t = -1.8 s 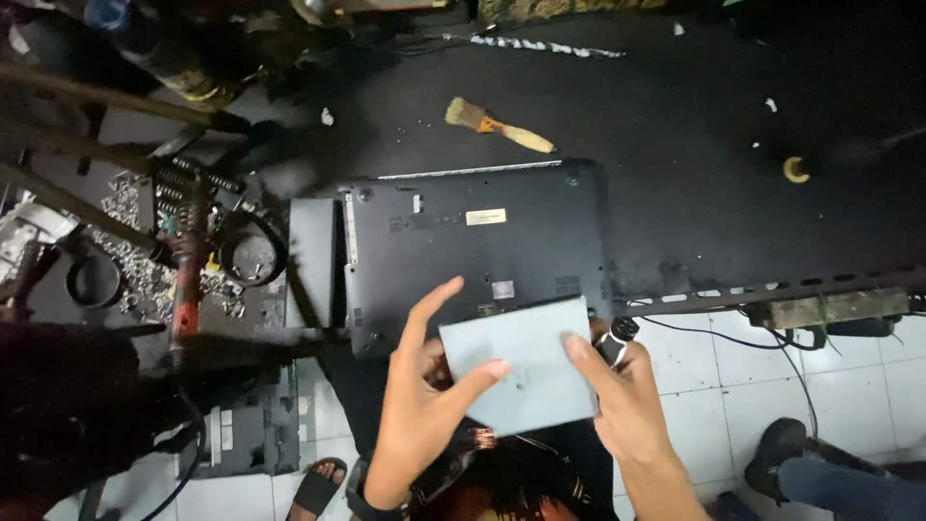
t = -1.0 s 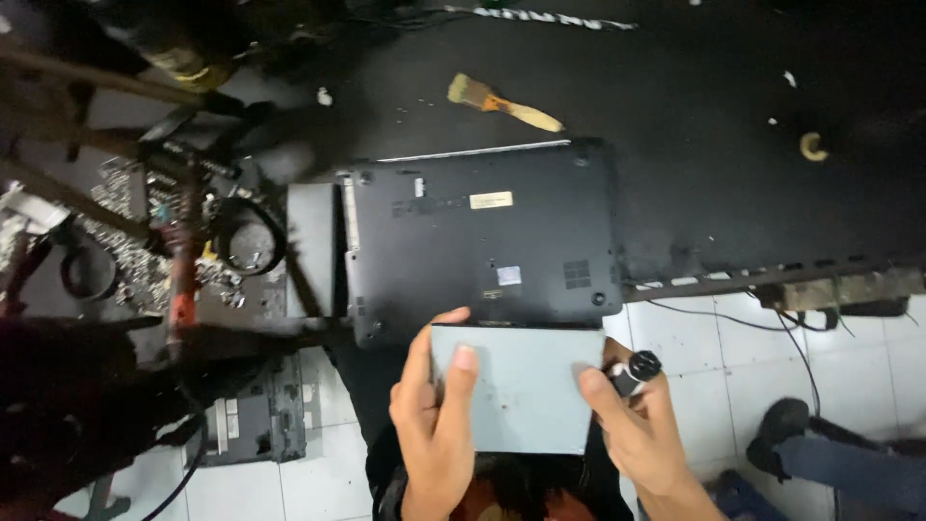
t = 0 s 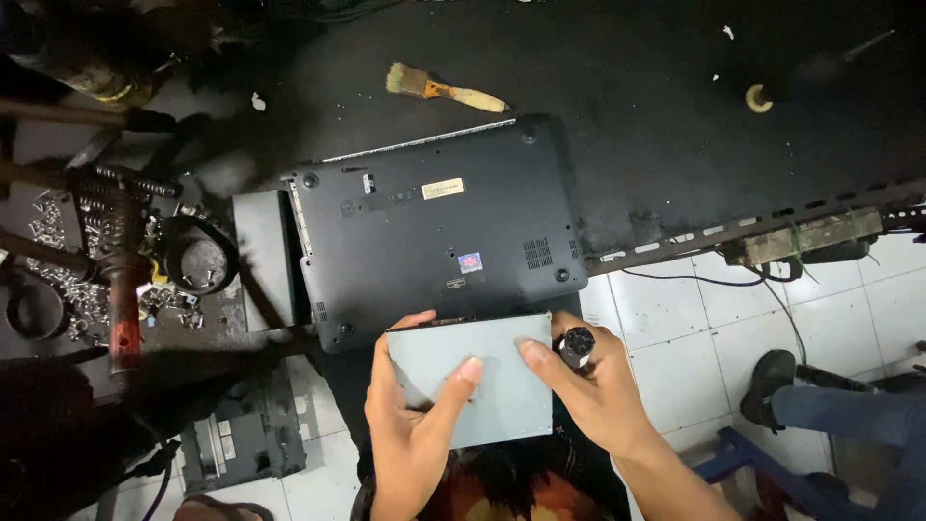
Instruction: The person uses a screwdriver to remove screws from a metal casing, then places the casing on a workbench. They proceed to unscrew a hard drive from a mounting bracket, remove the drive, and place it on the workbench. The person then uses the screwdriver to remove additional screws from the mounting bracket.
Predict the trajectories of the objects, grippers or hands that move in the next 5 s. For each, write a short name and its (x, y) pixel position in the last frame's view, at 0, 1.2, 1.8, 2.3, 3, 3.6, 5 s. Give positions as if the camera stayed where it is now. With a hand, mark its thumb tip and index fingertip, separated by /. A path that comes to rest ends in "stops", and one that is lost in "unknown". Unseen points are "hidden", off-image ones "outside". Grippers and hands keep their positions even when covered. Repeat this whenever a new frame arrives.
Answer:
silver metal drive cover: (475, 379) (468, 365) (440, 349) (446, 342) (447, 338) (440, 335) (393, 269)
slim optical disc drive: (475, 379) (470, 364) (442, 348) (449, 342) (451, 337) (444, 334) (381, 275)
black and white screwdriver: (577, 350) (553, 322) (488, 325) (465, 280) (456, 266) (461, 256) (526, 278)
left hand: (471, 363)/(436, 322) (393, 340)/(471, 279) (373, 324)/(450, 270) (380, 311)/(466, 290) (381, 313)/(452, 281) (376, 320)/(445, 274) (295, 296)/(342, 209)
right hand: (527, 342)/(583, 371) (498, 326)/(503, 283) (481, 312)/(452, 288) (441, 325)/(448, 279) (435, 297)/(446, 271) (423, 283)/(441, 263) (479, 277)/(498, 282)

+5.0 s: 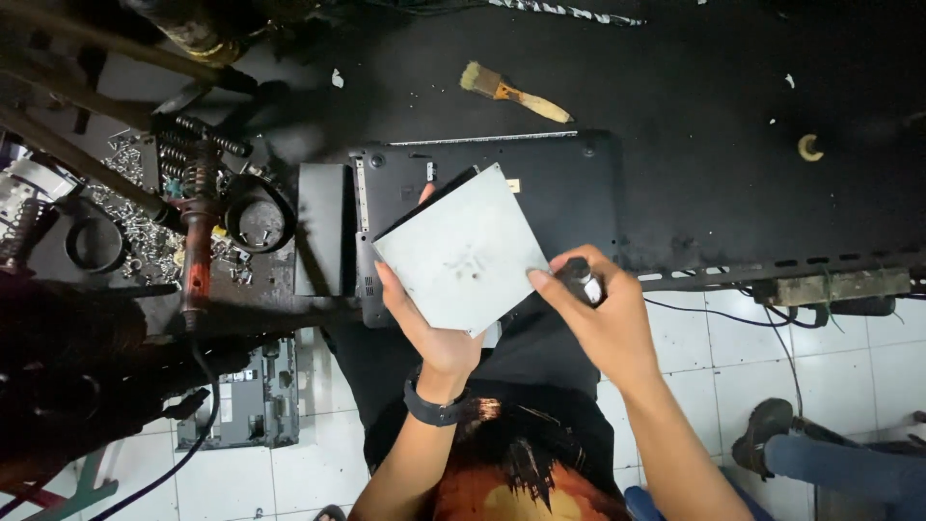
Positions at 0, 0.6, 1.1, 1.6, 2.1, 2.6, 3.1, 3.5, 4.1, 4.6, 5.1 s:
silver metal drive cover: (463, 253) (472, 256) (566, 203) (562, 215) (553, 210) stops
slim optical disc drive: (456, 256) (464, 284) (450, 292) (456, 364) (517, 334) (510, 318) (451, 265) stops
black and white screwdriver: (582, 282) (591, 274) (663, 256) (636, 261) (639, 300) (618, 308) (621, 296) (598, 272) (498, 223) (495, 227) (485, 212)
left hand: (379, 263)/(426, 190) (388, 277)/(429, 209) (378, 287)/(430, 236) (438, 367)/(423, 338) (504, 328)/(480, 259) (508, 314)/(472, 246) (455, 276)/(396, 229) (452, 302)/(380, 251) (417, 276)/(401, 237) (452, 277)/(429, 225) (453, 277)/(430, 226)
right hand: (537, 275)/(552, 282) (545, 275)/(547, 274) (617, 250)/(621, 255) (604, 249)/(611, 257) (605, 298)/(584, 279) (567, 298)/(575, 313) (620, 297)/(602, 267) (580, 286)/(633, 223) (474, 235)/(527, 193) (471, 235)/(521, 197) (466, 216)/(507, 185)

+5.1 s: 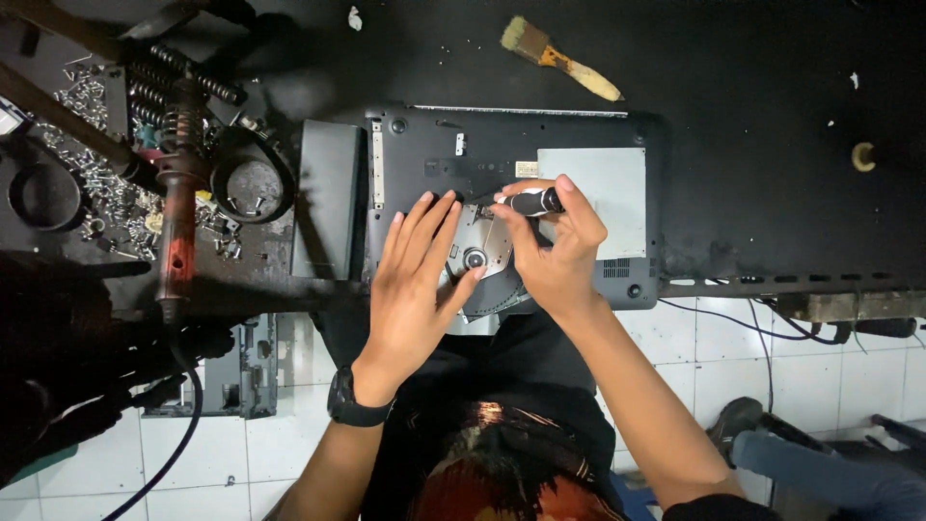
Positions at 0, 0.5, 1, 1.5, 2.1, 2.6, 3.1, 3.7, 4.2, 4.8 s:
black and white screwdriver: (530, 203) (531, 202) (528, 203) (516, 228) (507, 232) (514, 214) (513, 202) (512, 200) (528, 221) (519, 223)
left hand: (481, 273)/(461, 212) (479, 273)/(460, 212) (480, 273)/(459, 212) (491, 287)/(460, 211) stops
right hand: (503, 203)/(564, 175) (506, 203)/(572, 173) (501, 205)/(566, 172) (488, 234)/(547, 196) (481, 233)/(532, 194) (490, 214)/(538, 178) (491, 204)/(540, 171) (490, 204)/(533, 167) (498, 222)/(566, 188) (492, 228)/(549, 192)

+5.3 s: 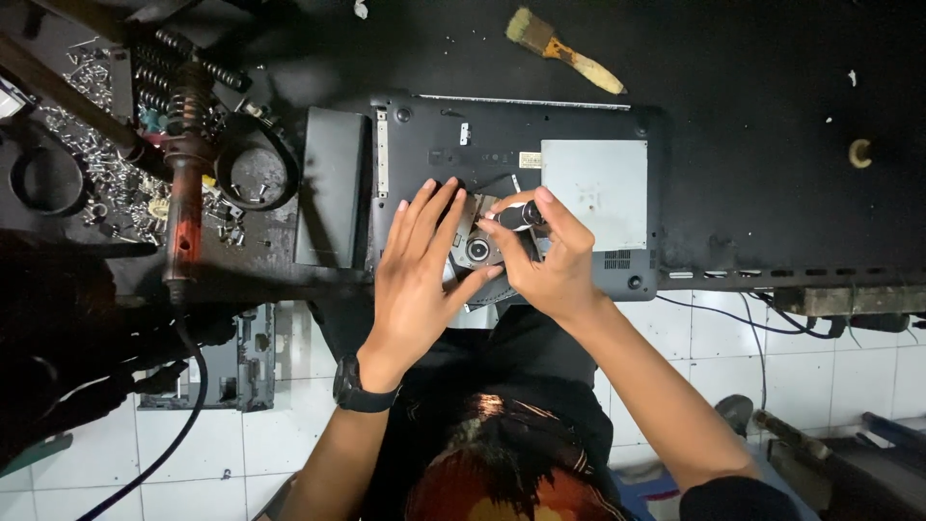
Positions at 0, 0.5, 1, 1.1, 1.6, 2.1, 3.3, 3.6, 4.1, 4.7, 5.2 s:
black and white screwdriver: (518, 216) (523, 193) (512, 213) (512, 209) (506, 228) (512, 208) (517, 196) (503, 219) (497, 234) (501, 225) (511, 199)
right hand: (491, 218)/(541, 182) (499, 195)/(548, 158) (484, 222)/(527, 178) (487, 214)/(528, 177) (482, 229)/(521, 198) (486, 209)/(529, 174) (491, 197)/(538, 165) (480, 222)/(520, 191) (475, 233)/(508, 212) (479, 227)/(518, 198) (488, 201)/(529, 173)

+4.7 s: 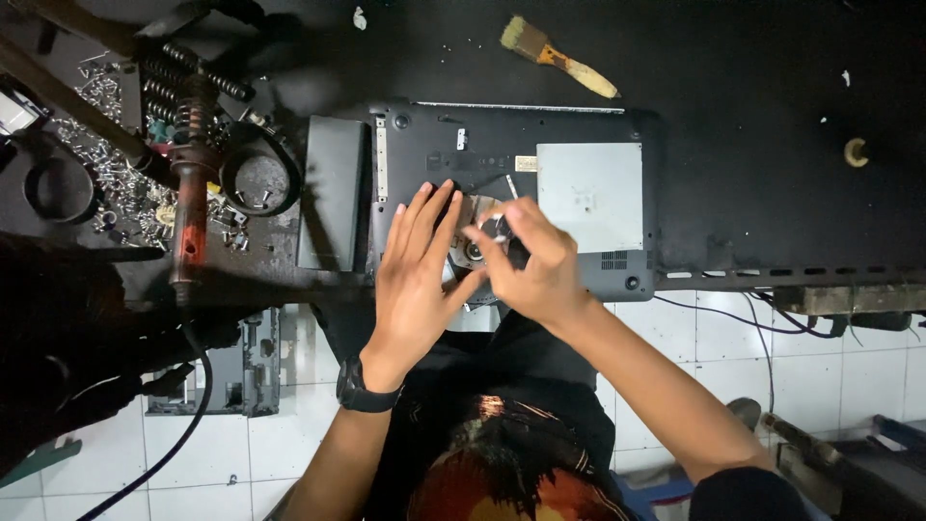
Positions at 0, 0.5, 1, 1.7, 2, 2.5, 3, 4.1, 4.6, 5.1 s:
black and white screwdriver: (496, 226) (506, 200) (520, 180) (576, 200) (536, 199) (520, 208) (517, 189) (523, 215) (620, 298) (596, 421)
left hand: (485, 272)/(461, 201) (494, 272)/(461, 200) (497, 274)/(463, 201) (501, 269)/(469, 201) (500, 268)/(464, 199) (497, 268)/(462, 197) (499, 269)/(461, 197) (497, 270)/(463, 197) (497, 273)/(485, 223) (534, 426)/(531, 420)
right hand: (475, 228)/(512, 199) (484, 203)/(522, 174) (491, 183)/(527, 154) (541, 207)/(634, 162) (498, 209)/(572, 165) (490, 215)/(548, 175) (494, 192)/(539, 160) (489, 218)/(510, 197) (613, 301)/(684, 261) (567, 425)/(640, 410)

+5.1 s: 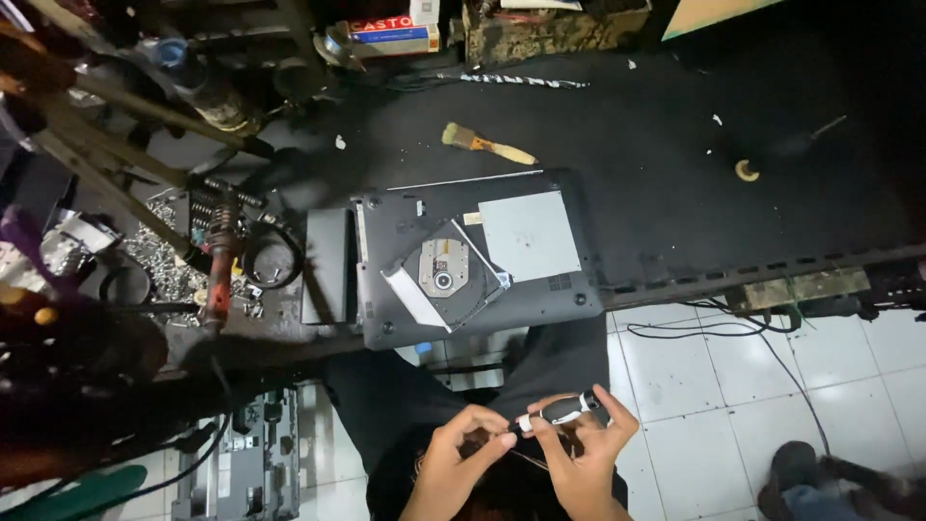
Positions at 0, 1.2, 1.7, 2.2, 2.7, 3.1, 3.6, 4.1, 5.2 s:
black and white screwdriver: (557, 412) (564, 352) (524, 287) (547, 269) (631, 280) (567, 381) stops
left hand: (510, 432)/(508, 430) (503, 362)/(504, 373) (471, 323)/(476, 336) (492, 296)/(500, 334) (487, 265)/(496, 291) (565, 156)/(563, 161) (559, 154)/(552, 167) (515, 160)/(544, 167) (547, 168)/(551, 169)
right hand: (536, 423)/(590, 393) (543, 355)/(607, 338) (511, 294)/(556, 262) (523, 282)/(582, 246) (616, 289)/(674, 259) (556, 392)/(572, 366) stops

